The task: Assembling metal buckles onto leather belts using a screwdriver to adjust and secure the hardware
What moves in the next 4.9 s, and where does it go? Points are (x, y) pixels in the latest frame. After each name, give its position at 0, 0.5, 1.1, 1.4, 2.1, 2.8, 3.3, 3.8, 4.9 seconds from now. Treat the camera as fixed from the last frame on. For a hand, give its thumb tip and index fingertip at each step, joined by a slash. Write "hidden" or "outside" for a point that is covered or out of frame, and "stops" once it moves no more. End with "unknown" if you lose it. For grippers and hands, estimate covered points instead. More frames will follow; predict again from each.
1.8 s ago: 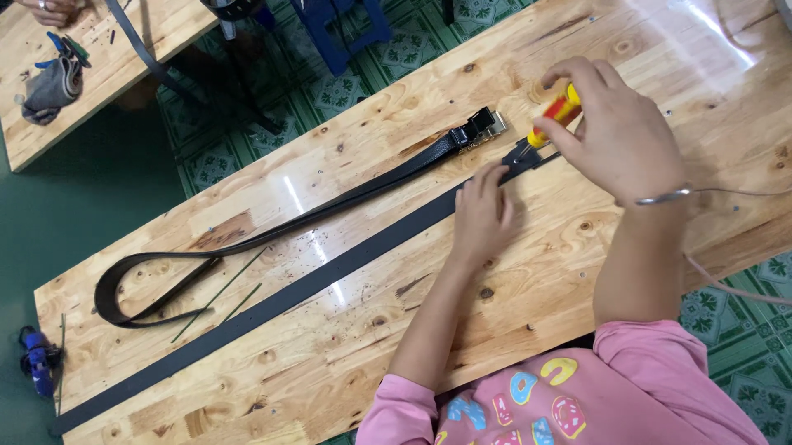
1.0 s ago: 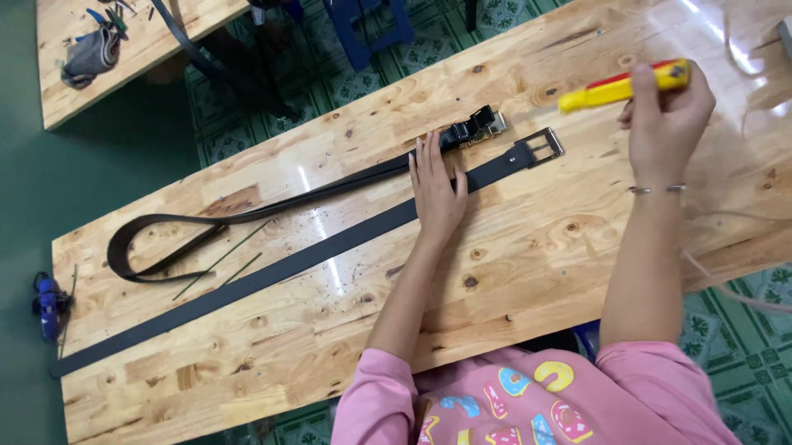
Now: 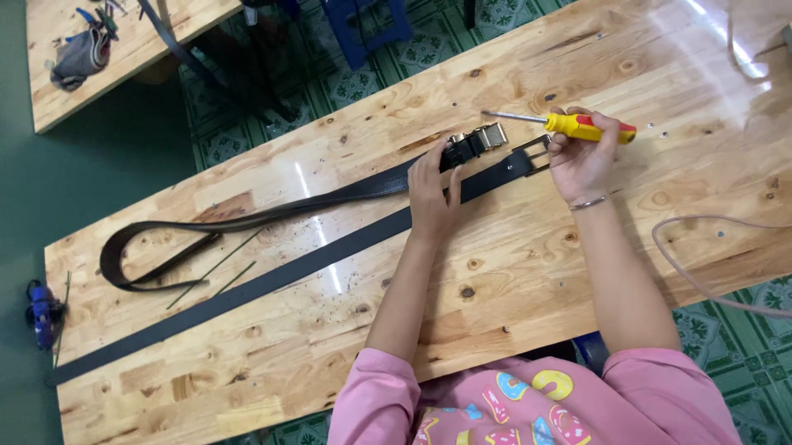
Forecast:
yellow and red screwdriver: (563, 125) (549, 138) (560, 146) (561, 147) (560, 148) (561, 146) (562, 148) (578, 155) (571, 101)
black metal buckle: (467, 147) (460, 147) (469, 155) (477, 153) (479, 154) (481, 153) (484, 156) (471, 147) (473, 147)
textured black leather strap: (340, 194) (340, 193) (349, 191) (354, 191) stops
left hand: (460, 166)/(445, 138) (464, 166)/(450, 142) (473, 171)/(468, 150) (475, 174)/(475, 154) (476, 176)/(477, 156) (476, 178)/(479, 158) (478, 181)/(479, 162) (472, 171)/(479, 150) (473, 174)/(457, 171)
right hand: (595, 109)/(573, 112) (580, 116)/(556, 124) (581, 121)/(563, 137) (578, 121)/(565, 139) (577, 123)/(565, 141) (577, 124)/(566, 141) (580, 123)/(567, 140) (592, 124)/(577, 144) (556, 122)/(560, 107)

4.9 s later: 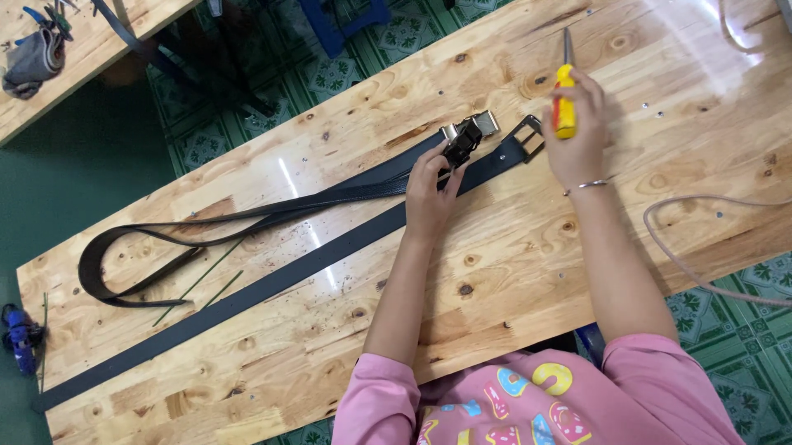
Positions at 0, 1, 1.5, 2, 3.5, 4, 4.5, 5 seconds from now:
yellow and red screwdriver: (566, 87) (596, 93) (596, 93) (596, 93) (551, 125) (544, 136) (538, 133) (534, 135)
black metal buckle: (463, 141) (475, 162) (480, 161) (541, 104) (524, 106) stops
gold and silver metal buckle: (483, 124) (483, 124) (483, 124) (483, 124) (459, 137) (452, 133) (444, 128) (439, 127)
smooth black leather strap: (381, 173) (381, 173) (381, 173) (381, 173) (375, 190) stops
left hand: (464, 168)/(447, 166) (479, 171)/(463, 145) (487, 175)/(462, 155) (460, 159)/(441, 151) (447, 152)/(444, 125) (441, 152)/(447, 128) (437, 149)/(427, 120) (435, 149)/(408, 122)
right hand: (548, 109)/(552, 93) (483, 176)/(463, 140) (497, 169)/(487, 139) (560, 101)/(556, 97) (617, 103)/(586, 109) (615, 110)/(584, 120) (606, 110)/(579, 117) (601, 114)/(575, 119)

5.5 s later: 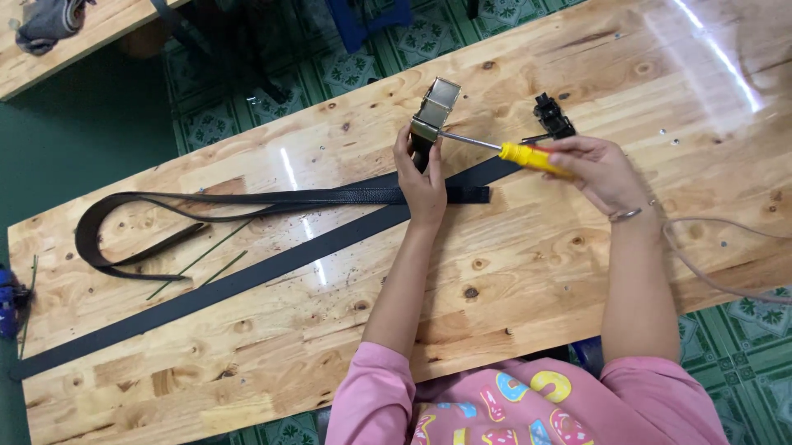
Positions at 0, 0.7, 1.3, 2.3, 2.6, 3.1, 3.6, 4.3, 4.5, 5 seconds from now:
yellow and red screwdriver: (517, 153) (532, 186) (537, 181) (580, 156) (636, 112) (619, 116) (671, 139) stops
gold and silver metal buckle: (436, 108) (469, 123) (469, 122) (470, 121) (479, 122) (472, 126) (493, 151) (509, 138) (568, 114) (589, 106)
smooth black leather strap: (377, 182) (385, 181) (388, 180) (388, 179) (391, 180) (393, 179) (397, 182) stops
left hand: (431, 145)/(404, 123) (466, 151)/(452, 122) (466, 151)/(452, 121) (466, 152)/(457, 124) (468, 155)/(463, 131) (471, 155)/(451, 151) (491, 166)/(474, 159) (473, 163)/(474, 138) (482, 169)/(480, 147) (495, 177)/(480, 161)
right hand: (551, 158)/(544, 144) (511, 192)/(515, 201) (509, 191)/(520, 199) (555, 167)/(557, 170) (618, 131)/(622, 107) (607, 137)/(617, 116) (511, 163)/(501, 131) (517, 153)/(526, 123) (555, 128)/(586, 107) (571, 119)/(603, 104)

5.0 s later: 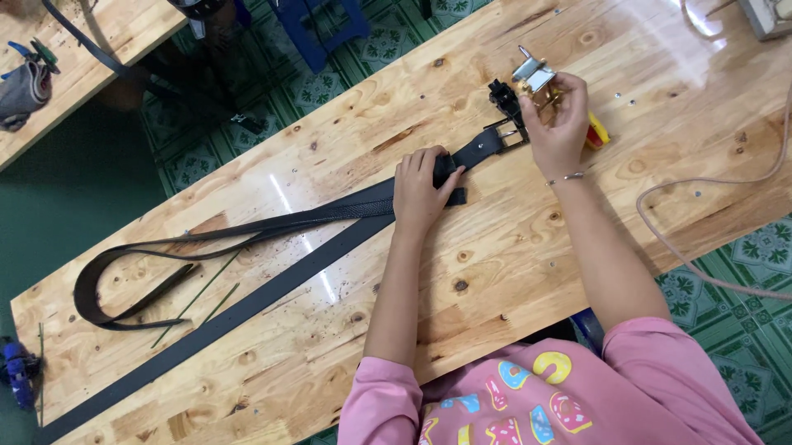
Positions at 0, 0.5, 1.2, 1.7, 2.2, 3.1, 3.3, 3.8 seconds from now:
yellow and red screwdriver: (590, 124) (590, 124) (564, 91) (597, 51) (504, 92) (519, 93) (519, 99) (524, 106)
gold and silver metal buckle: (538, 83) (520, 102) (515, 96) stops
textured black leather strap: (337, 211) (337, 211) (337, 211) (337, 211) (337, 211) (332, 209) (333, 208) (322, 193)
smooth black leather strap: (370, 194) (372, 194) (372, 193) (370, 195) (354, 191) (342, 196) stops
left hand: (461, 168)/(444, 155) (461, 168)/(446, 155) (458, 167)/(446, 148) (461, 169)/(449, 151) (439, 160)/(435, 142) (477, 208)/(467, 182) (428, 205)/(438, 188) (424, 162)/(425, 146)
right hand: (522, 99)/(549, 79) (508, 113)/(529, 88) (547, 99)/(558, 73) (588, 75)/(616, 64) (586, 75)/(570, 77) (609, 67)/(583, 72) (608, 67)/(583, 74) (613, 74)/(590, 80)

